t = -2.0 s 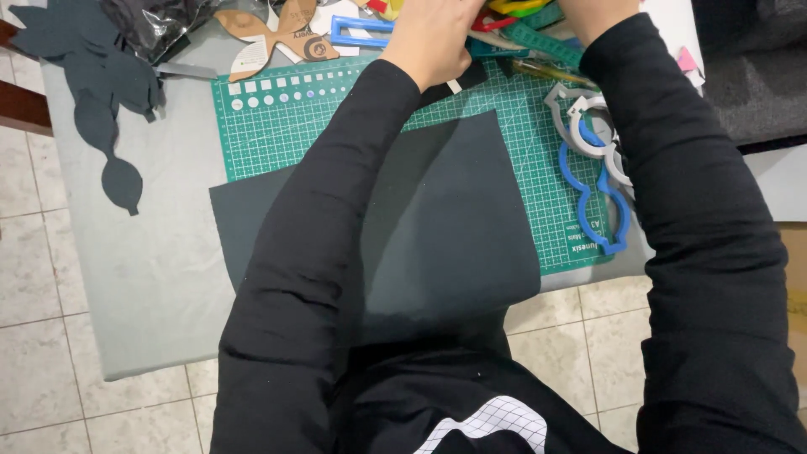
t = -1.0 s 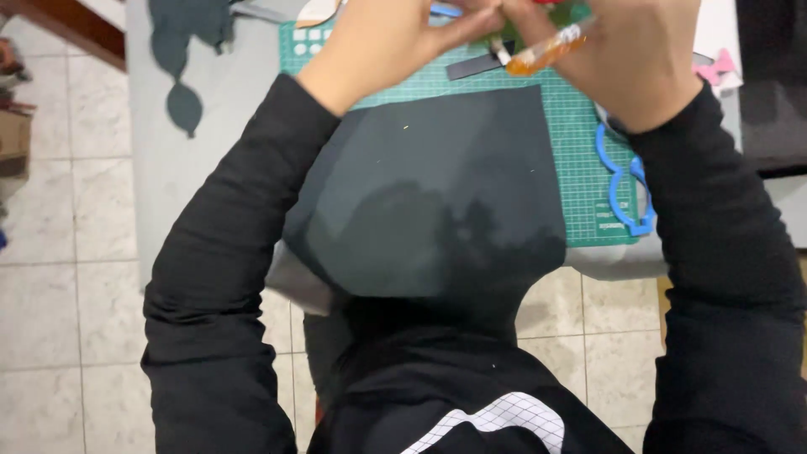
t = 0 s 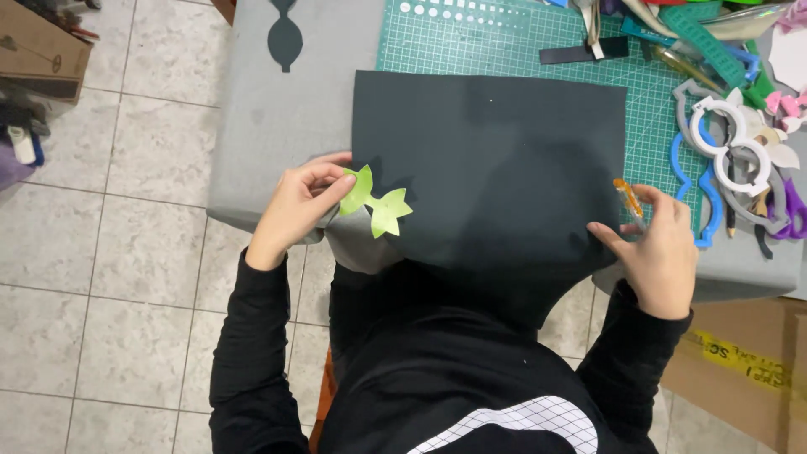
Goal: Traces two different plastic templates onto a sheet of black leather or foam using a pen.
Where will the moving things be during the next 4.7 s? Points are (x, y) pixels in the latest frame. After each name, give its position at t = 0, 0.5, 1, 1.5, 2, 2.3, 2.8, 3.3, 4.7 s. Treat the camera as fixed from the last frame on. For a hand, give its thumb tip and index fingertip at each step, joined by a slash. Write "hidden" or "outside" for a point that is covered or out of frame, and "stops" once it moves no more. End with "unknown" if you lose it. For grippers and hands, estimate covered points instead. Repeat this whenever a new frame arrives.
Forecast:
green bow-shaped template: (375, 202) (401, 193) (415, 152) (429, 114) (421, 112) (420, 111) (423, 114) (424, 113) (429, 104)
orange and clear pen: (629, 202) (657, 226) (674, 193) (603, 148) (523, 132) (494, 125) stops
black leather sheet: (489, 174) (499, 181) (525, 172) stops
left hand: (350, 180)/(355, 183) (379, 174)/(375, 174) (396, 136)/(381, 137) (431, 92)/(419, 69) (413, 154)/(398, 120) (412, 151)/(399, 123) (407, 142)/(402, 125) (404, 139)/(402, 122) (430, 143)/(434, 104)
right hand: (594, 227)/(642, 191) (612, 247)/(652, 220) (638, 223)/(688, 208) (600, 139)/(601, 134) (485, 127)/(486, 102) (448, 138)/(453, 115) (448, 133)/(452, 123) stops

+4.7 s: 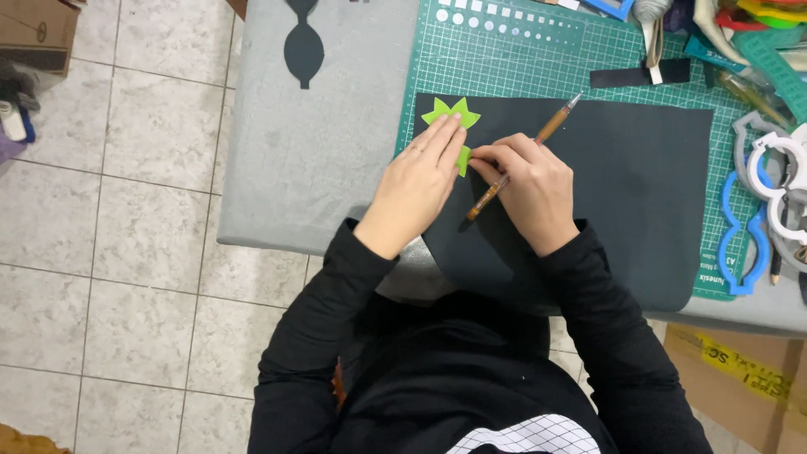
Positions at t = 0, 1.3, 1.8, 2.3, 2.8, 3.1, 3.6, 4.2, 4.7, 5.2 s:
orange and clear pen: (522, 159) (524, 157) (618, 163) (566, 58) (548, 68) (541, 71) (526, 71) stops
left hand: (454, 168)/(462, 128) (460, 158)/(458, 127) (456, 153)/(474, 111) stops
right hand: (473, 160)/(480, 153) (473, 160)/(480, 154) (567, 102)/(550, 93) (516, 69)/(535, 63) (502, 78)/(524, 72) (494, 80)/(517, 76) (482, 81)/(503, 75) (481, 74)/(502, 69) (480, 74)/(502, 68) (487, 78)/(509, 73)

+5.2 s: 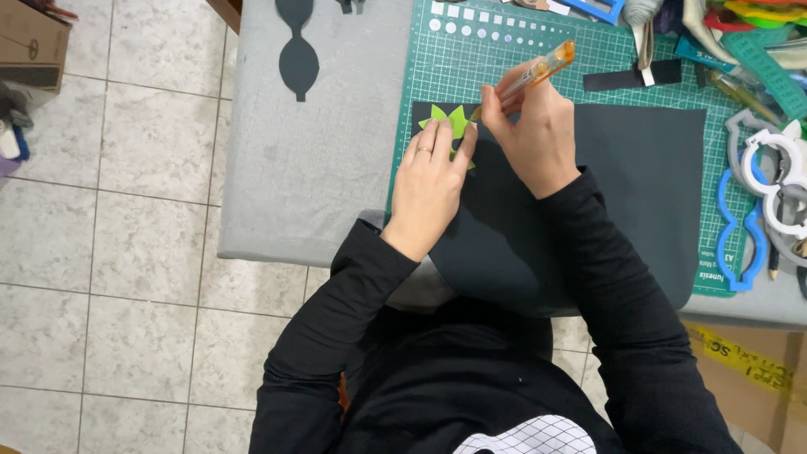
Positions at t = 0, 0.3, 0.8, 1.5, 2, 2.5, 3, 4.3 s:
orange and clear pen: (525, 81) (531, 79) (521, 63) (508, 69) (512, 65) (505, 71) (484, 64) (483, 64)
right hand: (483, 89)/(505, 84) (491, 87)/(511, 83) (475, 72)/(499, 66) (466, 78)/(489, 73) (469, 74)/(490, 69) (462, 82)/(485, 76) (444, 76)/(464, 71) (442, 76)/(463, 71)

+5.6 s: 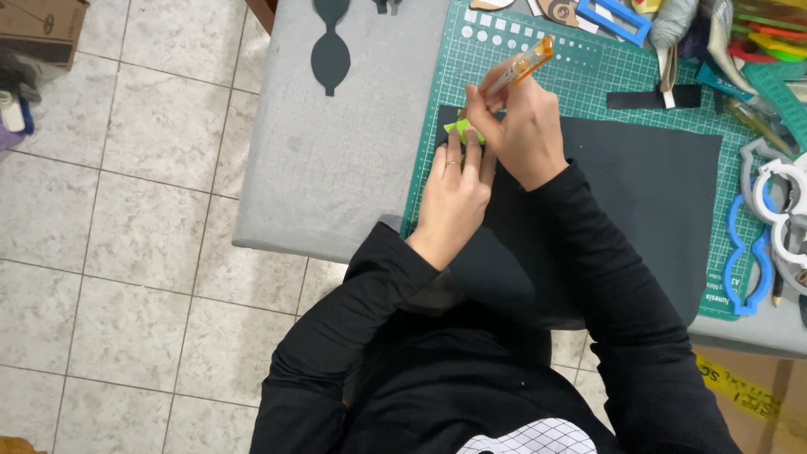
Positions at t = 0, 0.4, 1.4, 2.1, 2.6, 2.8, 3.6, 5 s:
orange and clear pen: (508, 76) (498, 82) (520, 75) (507, 85) (503, 84) (498, 83) (510, 86) (510, 101)
left hand: (477, 171)/(479, 135) (476, 172)/(480, 138) (490, 176)/(482, 136) (498, 186)/(479, 158) (499, 183)/(481, 157) (503, 182)/(483, 154) (504, 182)/(480, 156) (502, 179)/(487, 151)
right hand: (467, 87)/(487, 83) (458, 95)/(477, 87) (472, 90)/(497, 83) (466, 104)/(485, 96) (461, 102)/(483, 95) (456, 100)/(477, 93) (467, 103)/(487, 95) (471, 119)/(489, 109)

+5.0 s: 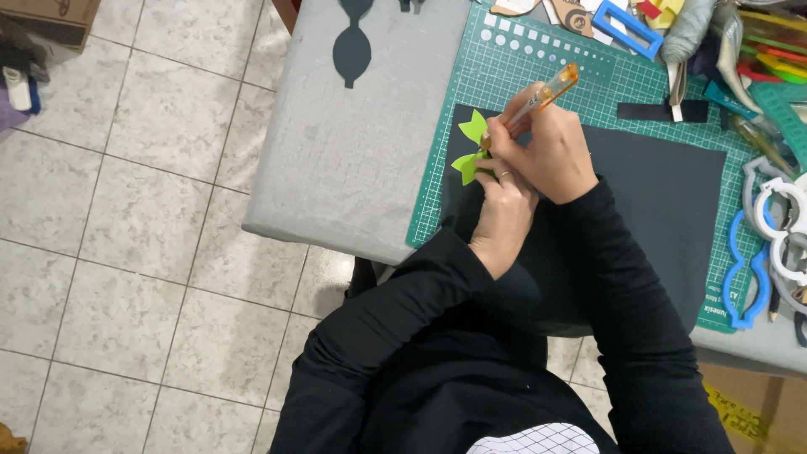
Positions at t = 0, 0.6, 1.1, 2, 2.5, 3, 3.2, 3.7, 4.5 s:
orange and clear pen: (530, 106) (528, 108) (515, 112) (516, 112) (526, 112) (652, 88) (613, 103) (593, 102) (575, 112)
left hand: (515, 183)/(501, 155) (517, 187)/(505, 158) (521, 193)/(521, 156) (520, 196)/(520, 162) (517, 189)/(503, 160) (486, 149)/(486, 146) (490, 156)/(498, 139) (491, 155)/(511, 133) (490, 159)/(511, 132)
right hand: (490, 121)/(509, 113) (487, 122)/(507, 112) (471, 133)/(493, 122) (472, 133)/(493, 122) (489, 120)/(511, 112) (592, 86)/(616, 88) (566, 100)/(592, 102) (549, 104)/(574, 102) (529, 116)/(553, 111)

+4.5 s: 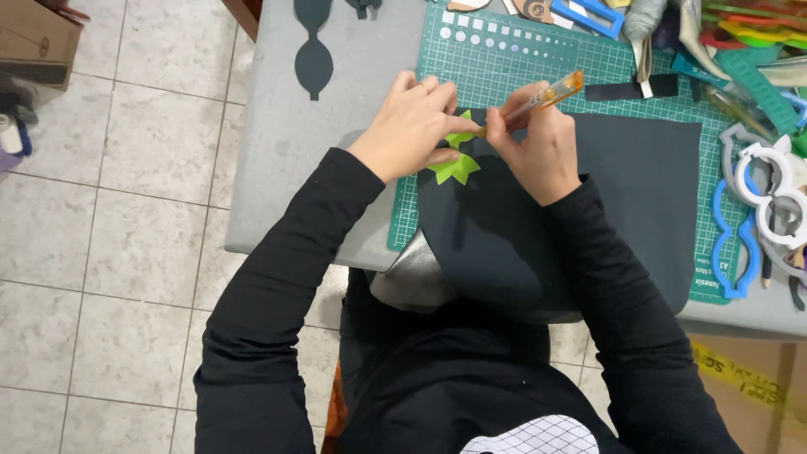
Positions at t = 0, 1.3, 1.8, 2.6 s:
orange and clear pen: (531, 103) (520, 106) (516, 115) (522, 122)
right hand: (487, 112)/(510, 104) (478, 117)/(500, 106) (475, 125)/(498, 114) (481, 132)/(502, 126)

